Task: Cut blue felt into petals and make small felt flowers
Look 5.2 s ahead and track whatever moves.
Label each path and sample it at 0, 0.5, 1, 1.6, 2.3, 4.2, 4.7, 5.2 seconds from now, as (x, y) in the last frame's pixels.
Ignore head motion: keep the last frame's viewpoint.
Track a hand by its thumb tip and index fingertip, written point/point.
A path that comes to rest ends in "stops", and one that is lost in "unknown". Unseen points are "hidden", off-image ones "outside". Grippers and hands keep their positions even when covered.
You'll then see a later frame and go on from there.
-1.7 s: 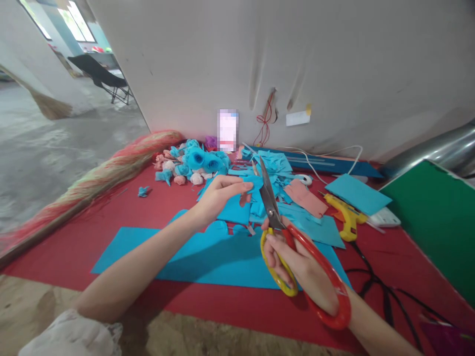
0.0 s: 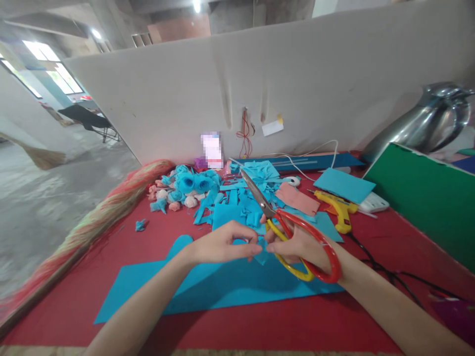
scissors with red and yellow handles: (278, 222) (284, 209) (264, 241) (265, 240) (260, 245) (301, 213) (297, 209) (282, 219)
small blue felt piece: (261, 248) (234, 196) (221, 186) (224, 188) (232, 197) (275, 230) (266, 224) (255, 237)
left hand: (263, 249)/(247, 261) (230, 195)/(227, 214) (216, 188)/(216, 197) (221, 190)/(222, 201) (229, 198)/(231, 213) unknown
right hand: (266, 245)/(261, 223) (270, 222)/(269, 210) (259, 236)/(248, 250) (259, 236)/(247, 246) (249, 240)/(241, 249) (272, 220)/(282, 215) (270, 225)/(280, 213) (259, 241)/(265, 215)

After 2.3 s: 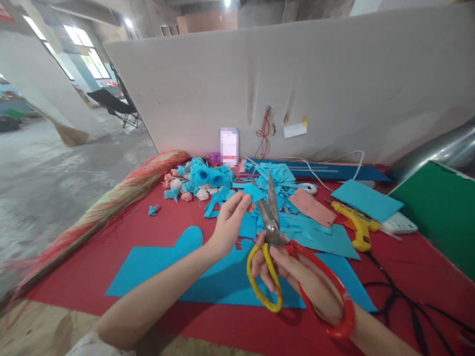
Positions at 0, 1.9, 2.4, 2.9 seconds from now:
scissors with red and yellow handles: (279, 248) (327, 222) (324, 217) (304, 225)
small blue felt piece: (252, 195) (296, 236) (287, 228) (273, 239)
right hand: (269, 242)/(257, 250) (294, 225)/(304, 221) (292, 229)/(302, 219) (278, 244)/(284, 218)

